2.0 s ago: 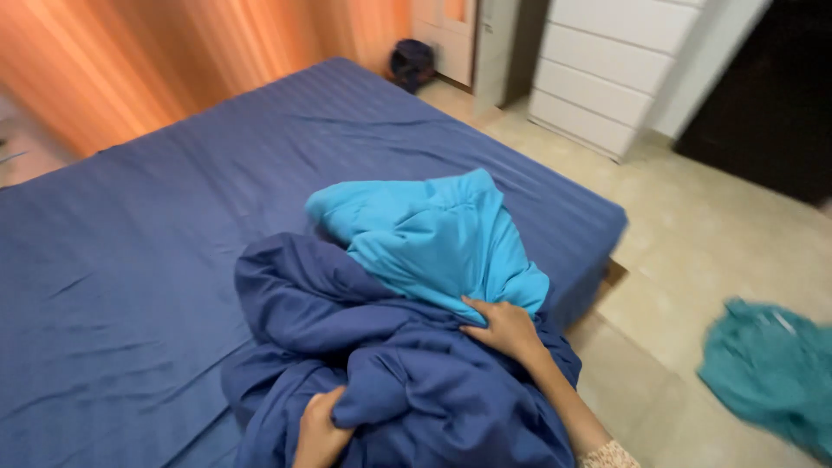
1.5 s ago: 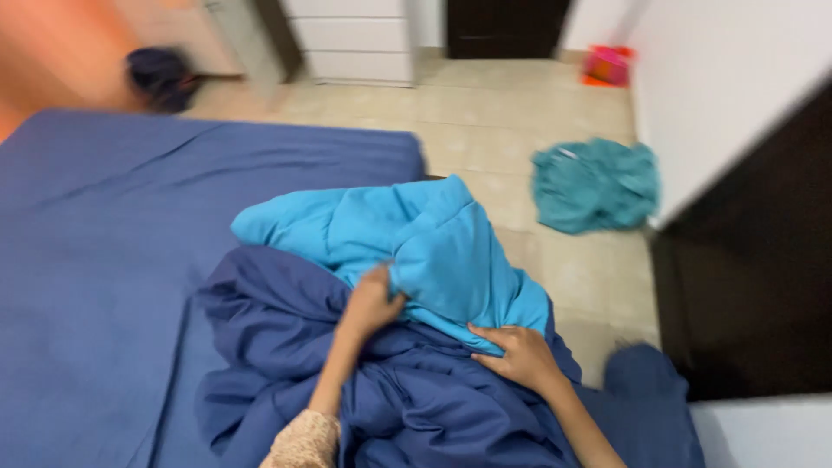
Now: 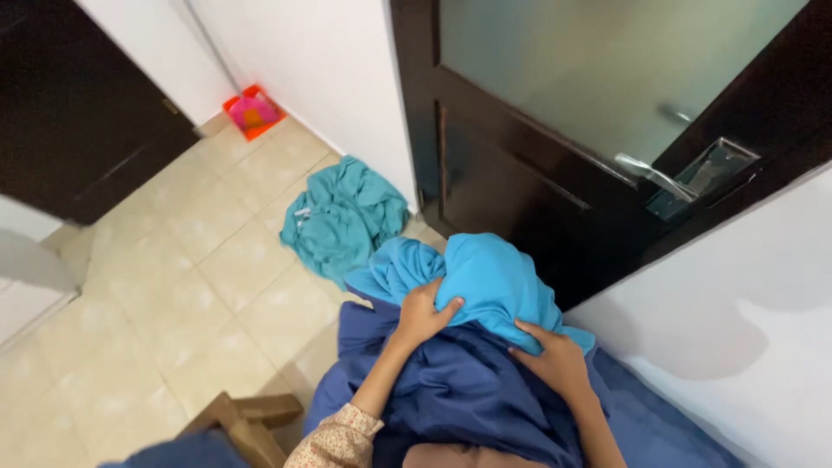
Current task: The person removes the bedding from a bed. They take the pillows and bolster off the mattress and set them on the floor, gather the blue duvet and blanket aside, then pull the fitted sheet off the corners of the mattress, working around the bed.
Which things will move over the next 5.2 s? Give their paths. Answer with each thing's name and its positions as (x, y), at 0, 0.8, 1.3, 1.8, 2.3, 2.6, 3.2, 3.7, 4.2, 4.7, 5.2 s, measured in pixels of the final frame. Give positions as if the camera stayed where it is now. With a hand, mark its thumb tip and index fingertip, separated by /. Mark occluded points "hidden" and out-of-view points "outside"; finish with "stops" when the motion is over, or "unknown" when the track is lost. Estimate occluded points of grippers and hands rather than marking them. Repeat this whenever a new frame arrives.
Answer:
navy and turquoise duvet: (455, 351) (452, 268) (442, 270) (449, 278) (484, 316) (495, 336) hidden hidden hidden hidden hidden
blue striped fitted sheet: (182, 455) (182, 455) (182, 455) (182, 455) (182, 455) (182, 455) (182, 455) (182, 455) outside outside outside
left hand: (462, 298)/(448, 281) (435, 222)/(426, 216) (432, 254)/(432, 254) (461, 271)/(462, 273) (489, 321)/(491, 325) (481, 350)/(479, 352) outside outside outside outside outside
right hand: (512, 351)/(517, 319) (469, 242)/(473, 229) (478, 268)/(481, 258) (486, 289)/(496, 284) (501, 355)/(513, 356) (478, 415)/(489, 422) outside outside outside outside outside/(203, 454)

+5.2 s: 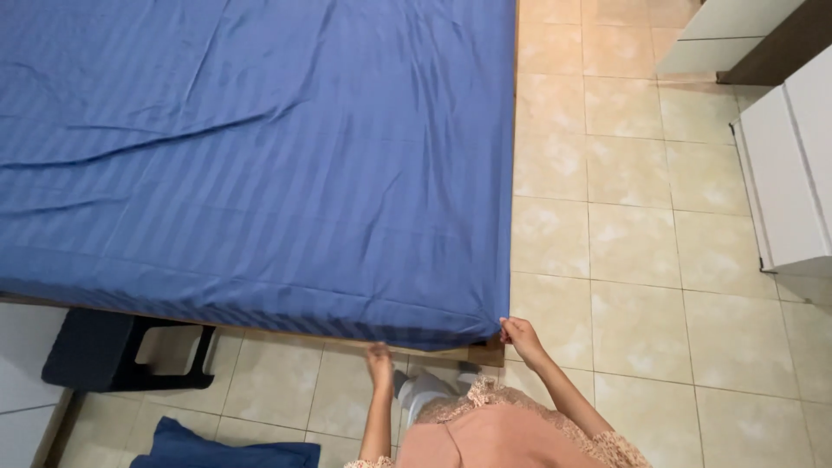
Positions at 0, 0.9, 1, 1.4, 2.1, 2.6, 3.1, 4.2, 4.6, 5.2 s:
blue striped fitted sheet: (260, 124) (260, 123) (258, 121) (255, 127) (253, 153) (253, 165) (254, 162) (252, 158) stops
left hand: (383, 338)/(381, 340) (409, 337)/(413, 349) (408, 337)/(410, 351) (394, 320)/(395, 337) (402, 346)/(402, 338) (432, 368)/(434, 365) (430, 370)/(431, 371) (406, 360)/(413, 357) (395, 356)/(401, 354) (422, 359)/(433, 353)
right hand: (502, 317)/(504, 333) (492, 295)/(503, 314) (492, 291)/(502, 311) (470, 260)/(467, 269) (494, 333)/(486, 337) (486, 344)/(481, 350) (488, 350)/(481, 348) (498, 343)/(492, 338) (492, 354)/(487, 352) (490, 350)/(485, 350)

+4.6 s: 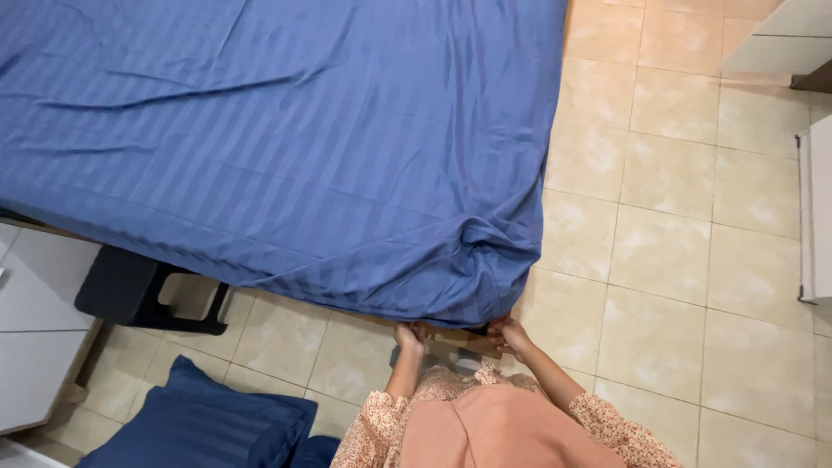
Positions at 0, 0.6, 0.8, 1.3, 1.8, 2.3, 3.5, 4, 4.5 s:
blue striped fitted sheet: (276, 97) (270, 101) (280, 98) (277, 101) (286, 79) (293, 70) (294, 62) (286, 50) (281, 53)
left hand: (400, 313)/(406, 312) (426, 319)/(439, 316) (441, 316)/(457, 312) (450, 314)/(459, 320) (452, 314)/(454, 319) (455, 309)/(455, 314) (442, 282)/(446, 286) (453, 297)/(451, 276) (451, 289)/(450, 288)
right hand: (496, 322)/(493, 320) (495, 318)/(491, 318) (489, 323)/(481, 322) (492, 320)/(485, 320) (493, 315)/(489, 312) (500, 309)/(501, 314) (494, 295)/(492, 284) (500, 289)/(512, 264) (506, 272)/(512, 269)

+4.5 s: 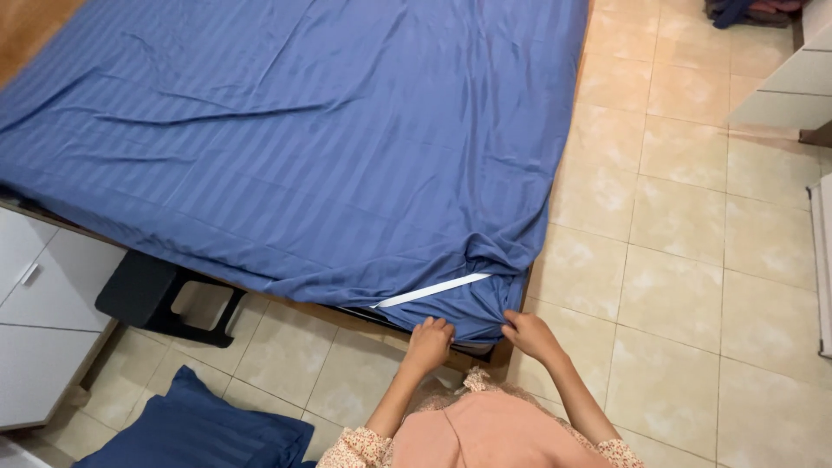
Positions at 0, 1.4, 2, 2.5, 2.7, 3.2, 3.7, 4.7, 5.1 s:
blue striped fitted sheet: (318, 114) (351, 91) (257, 104) (238, 99) (214, 93) (166, 74) (164, 83) (132, 43) (126, 37)
left hand: (449, 338)/(448, 336) (390, 341)/(392, 343) (277, 358)/(283, 359) (266, 331)/(270, 334) (250, 320)/(254, 323) (203, 267)/(207, 271) (181, 225)/(157, 202) (149, 205)/(143, 203) (118, 181)/(107, 169)
right hand: (504, 326)/(509, 324) (425, 289)/(422, 269) (315, 283)/(312, 267) (296, 227)/(303, 223) (262, 253)/(257, 226) (213, 234)/(209, 231) (186, 179)/(187, 181) (168, 217)/(159, 195) (170, 174)/(174, 171)

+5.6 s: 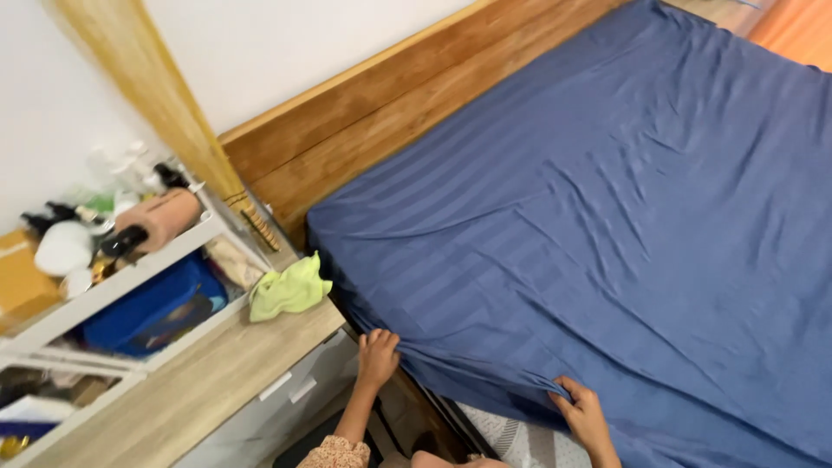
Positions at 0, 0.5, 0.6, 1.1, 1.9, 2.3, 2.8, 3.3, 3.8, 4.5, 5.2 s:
blue striped fitted sheet: (624, 247) (617, 248) (611, 250) (600, 234) (557, 180) (546, 180) (543, 172) (544, 173) (552, 175) (539, 181) (539, 177)
left hand: (397, 352)/(399, 339) (387, 302)/(387, 291) (389, 306)/(389, 295) (417, 360)/(413, 334) (348, 277)/(347, 270) (359, 273)/(355, 273) (355, 278)/(348, 271) (332, 260)/(331, 252) (328, 240)/(330, 228) (334, 239)/(338, 228) (368, 243)/(379, 232)
right hand: (550, 391)/(552, 390) (487, 378)/(494, 359) (472, 375)/(483, 347) (460, 362)/(458, 333) (453, 303)/(456, 300) (384, 294)/(391, 270) (374, 274)/(378, 273) (372, 260)/(375, 257) (395, 264)/(396, 259) (410, 259)/(411, 259) (364, 271)/(382, 228)

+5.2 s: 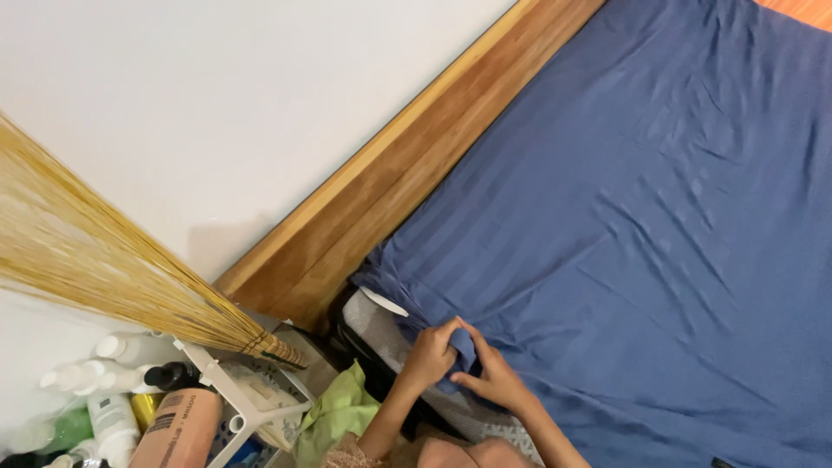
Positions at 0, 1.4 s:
blue striped fitted sheet: (657, 247) (726, 254)
left hand: (450, 342)/(459, 326) (482, 323)/(487, 307)
right hand: (454, 379)/(463, 321) (593, 352)/(587, 355)

